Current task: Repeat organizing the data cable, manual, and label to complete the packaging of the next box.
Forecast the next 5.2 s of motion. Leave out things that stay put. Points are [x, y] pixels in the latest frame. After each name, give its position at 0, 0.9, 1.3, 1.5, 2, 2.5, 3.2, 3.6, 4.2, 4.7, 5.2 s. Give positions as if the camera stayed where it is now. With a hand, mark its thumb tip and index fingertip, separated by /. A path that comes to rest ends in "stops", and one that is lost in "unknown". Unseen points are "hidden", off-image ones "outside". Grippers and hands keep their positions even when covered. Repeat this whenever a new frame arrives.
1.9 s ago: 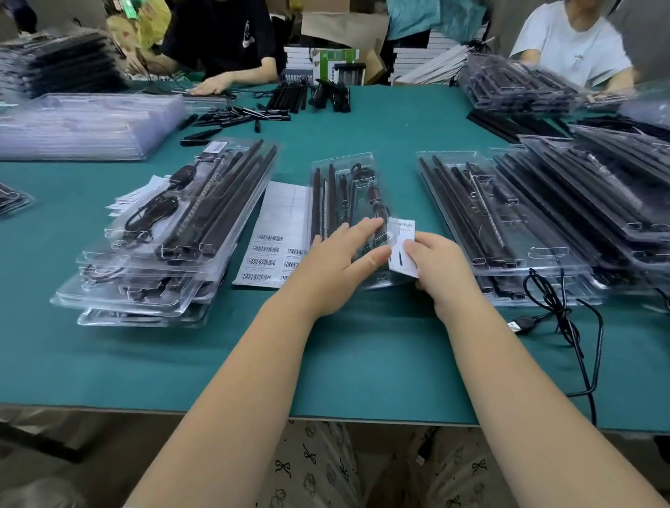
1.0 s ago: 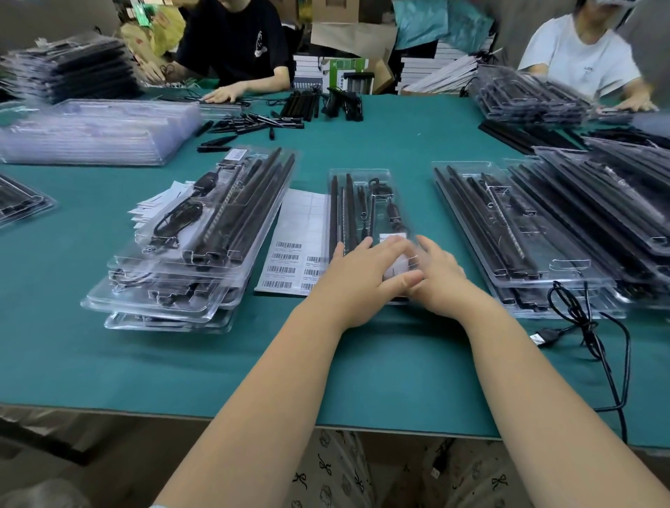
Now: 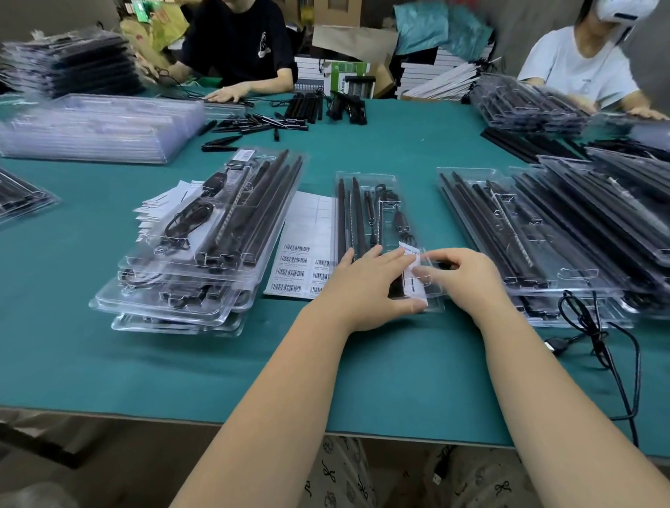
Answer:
small white manual card: [412, 272] [414, 273] [414, 269] [417, 257] [405, 253] [402, 253] [404, 249] [404, 253] [405, 270] [402, 261] [408, 255]
left hand: [426, 299]/[416, 249] [425, 303]/[413, 253] [423, 296]/[411, 251] [420, 276]/[410, 240] [421, 272]/[411, 236] [420, 264]/[411, 227] [422, 276]/[412, 239] [423, 283]/[412, 245] [421, 285]/[409, 246] [418, 280]/[410, 243] [426, 291]/[410, 249]
right hand: [413, 267]/[415, 257] [424, 268]/[423, 284] [433, 269]/[432, 287] [436, 278]/[421, 273] [417, 261]/[412, 239] [409, 277]/[409, 255] [400, 281]/[395, 252] [406, 283]/[393, 250] [414, 281]/[425, 270] [394, 290]/[404, 253] [409, 292]/[418, 255]

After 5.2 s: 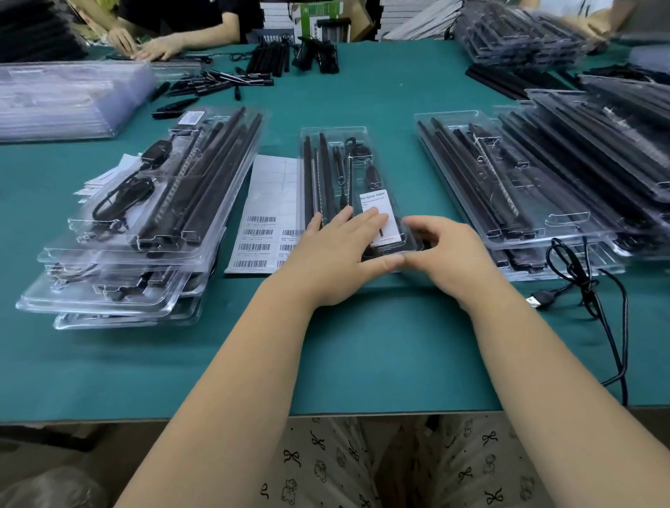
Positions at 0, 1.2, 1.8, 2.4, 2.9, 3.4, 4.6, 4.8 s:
clear blister pack with black lamp parts: [348, 192] [351, 189] [358, 190] [359, 190] [360, 187] [359, 179] [362, 193] [362, 193]
small white manual card: [381, 217] [387, 206] [394, 208] [399, 202] [398, 201] [389, 195] [391, 213] [390, 212]
left hand: [402, 255]/[385, 210] [404, 256]/[386, 204] [409, 256]/[394, 200] [376, 245]/[389, 218] [376, 252]/[390, 225] [381, 234]/[401, 188] [384, 242]/[402, 202] [382, 243]/[404, 204]
right hand: [386, 257]/[394, 216] [382, 242]/[391, 258] [393, 241]/[401, 248] [405, 231]/[413, 236] [398, 224]/[406, 239] [398, 231]/[395, 250] [423, 226]/[423, 243] [422, 228]/[432, 202]

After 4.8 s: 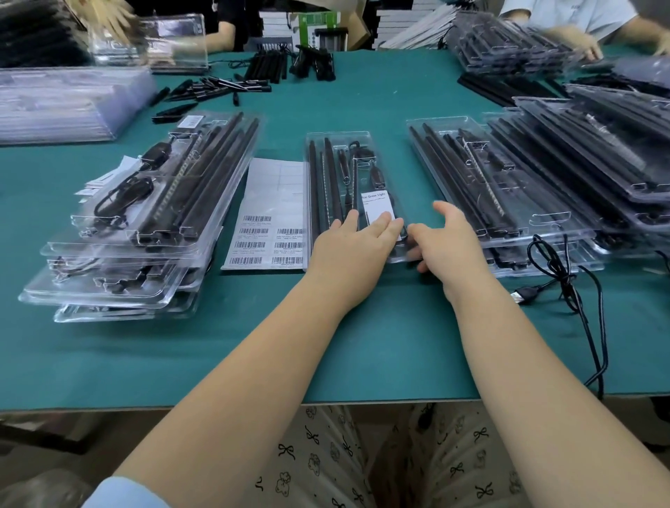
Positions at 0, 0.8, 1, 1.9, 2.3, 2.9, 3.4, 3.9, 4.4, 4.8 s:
clear blister pack with black lamp parts: [353, 193] [348, 181] [377, 219] [376, 234] [379, 232] [372, 231] stops
small white manual card: [378, 208] [318, 183] [340, 219] [351, 260] stops
barcode label sheet: [268, 229] [268, 229] [268, 229] [288, 238] [291, 240] [296, 219] [298, 228] [294, 228] [295, 229] [300, 220]
barcode sticker: hidden hidden hidden hidden hidden [297, 190] hidden hidden hidden [352, 189]
left hand: [374, 242]/[394, 204] [317, 188]/[303, 166] [329, 235]/[312, 209] [301, 211]/[273, 194] [307, 225]/[263, 196] [288, 182]/[302, 164] [284, 196]/[302, 204] [282, 184]/[271, 208] [273, 191]/[266, 214] [253, 166]/[260, 179]
right hand: [412, 227]/[422, 203] [390, 194]/[374, 204] [393, 214]/[401, 209] [395, 237]/[397, 228] [400, 236]/[388, 218] [309, 184]/[302, 170] [298, 176]/[293, 174] [294, 182]/[292, 187] [289, 190]/[290, 188] [356, 168]/[351, 178]

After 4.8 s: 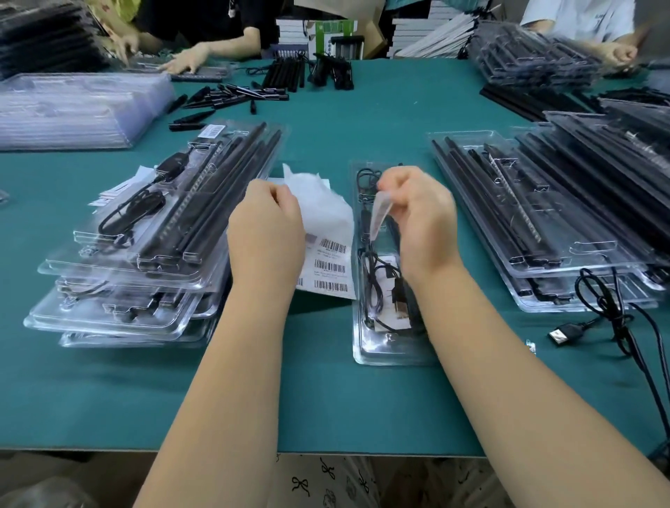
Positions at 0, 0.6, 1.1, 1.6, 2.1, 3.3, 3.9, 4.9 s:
clear blister pack with black lamp parts: [403, 267] [411, 257] [414, 264] [411, 260] [412, 257] [413, 246] [278, 133] [207, 198]
small white manual card: [390, 295] [390, 295] [390, 295] [390, 295] [390, 295] [384, 266] [231, 148] [129, 220]
barcode label sheet: [319, 239] [301, 266] stops
barcode sticker: [380, 213] [375, 177] [376, 185] [375, 184] [374, 182] [372, 161] [269, 40] [226, 125]
bunch of white manual cards: [122, 188] [122, 188] [122, 188] [122, 188] [122, 188] [122, 188] [122, 188] [131, 202]
left hand: [275, 184]/[281, 197] [421, 271]/[391, 225] [421, 271]/[391, 228] [423, 271]/[392, 229] [421, 272]/[393, 228] [390, 246]/[383, 232] [247, 139]/[255, 140] [166, 188]/[143, 198]
right hand: [385, 190]/[381, 201] [385, 161]/[380, 165] [383, 168]/[388, 173] [363, 173]/[361, 175] [373, 188]/[374, 201] [459, 257]/[452, 223] [300, 249]/[332, 140] [266, 232]/[266, 206]

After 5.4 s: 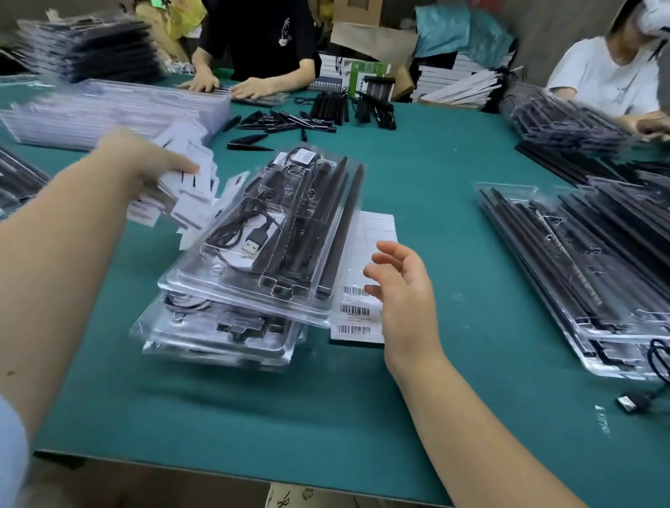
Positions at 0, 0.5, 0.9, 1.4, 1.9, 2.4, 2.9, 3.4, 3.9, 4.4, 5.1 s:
bunch of white manual cards: [287, 207] [448, 194] [408, 262] [412, 261] [412, 261] [412, 261] [373, 260] [371, 256] [375, 261] stops
clear blister pack with black lamp parts: [565, 260] [565, 260] [565, 260] [571, 255] [564, 254] [484, 263] [503, 274] [503, 274] [482, 262] [496, 258] [496, 258]
black USB cable: [660, 361] [660, 361] [660, 361] [660, 361] [660, 361] [660, 361] [574, 403] [543, 379] [589, 388] [568, 322] [519, 311]
right hand: [369, 262]/[374, 243] [478, 236]/[461, 240] [491, 306]/[497, 276] [663, 321]/[651, 288] outside/[665, 295] [545, 333]/[541, 320] [570, 342]/[572, 312] [551, 334]/[561, 300] [556, 442]/[591, 458] [536, 276]/[533, 301] [569, 286]/[571, 301]

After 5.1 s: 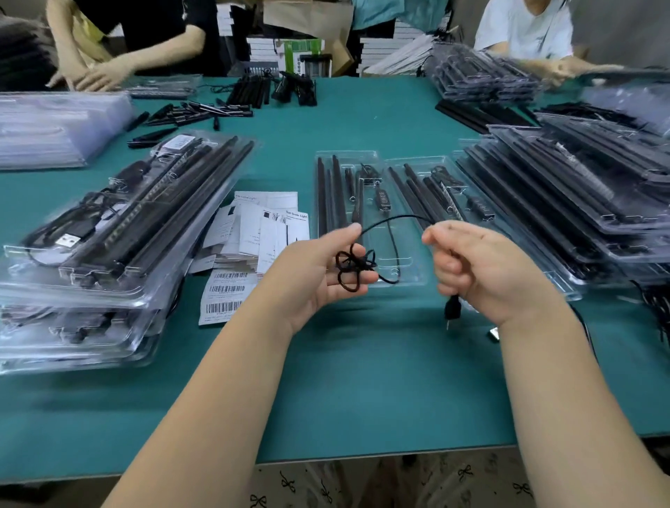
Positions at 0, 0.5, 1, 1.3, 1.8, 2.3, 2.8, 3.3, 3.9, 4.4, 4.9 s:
clear blister pack with black lamp parts: [361, 215] [361, 215] [361, 215] [361, 215] [361, 215] [361, 215] [361, 215] [352, 216] [347, 223] stops
black USB cable: [354, 264] [363, 294] [376, 303] [371, 285] [388, 283] [411, 280] [413, 287] [416, 284] [452, 279] [422, 269] [412, 267]
left hand: [360, 226]/[364, 251] [361, 259]/[337, 277] [398, 279]/[385, 303] [371, 255]/[383, 272] [380, 238]/[376, 282] [404, 276]/[411, 271] [393, 260]/[401, 288] [385, 271]/[376, 230] [393, 268]/[406, 239] [390, 262]/[369, 270] [393, 262]/[370, 267]
right hand: [427, 233]/[425, 246] [423, 233]/[412, 238] [392, 241]/[388, 251] [417, 247]/[409, 255] [401, 278]/[380, 284] [389, 287]/[384, 275] [397, 273]/[396, 293] [403, 280]/[400, 299] [437, 259]/[426, 278] [405, 258]/[425, 260] [416, 243]/[420, 238]

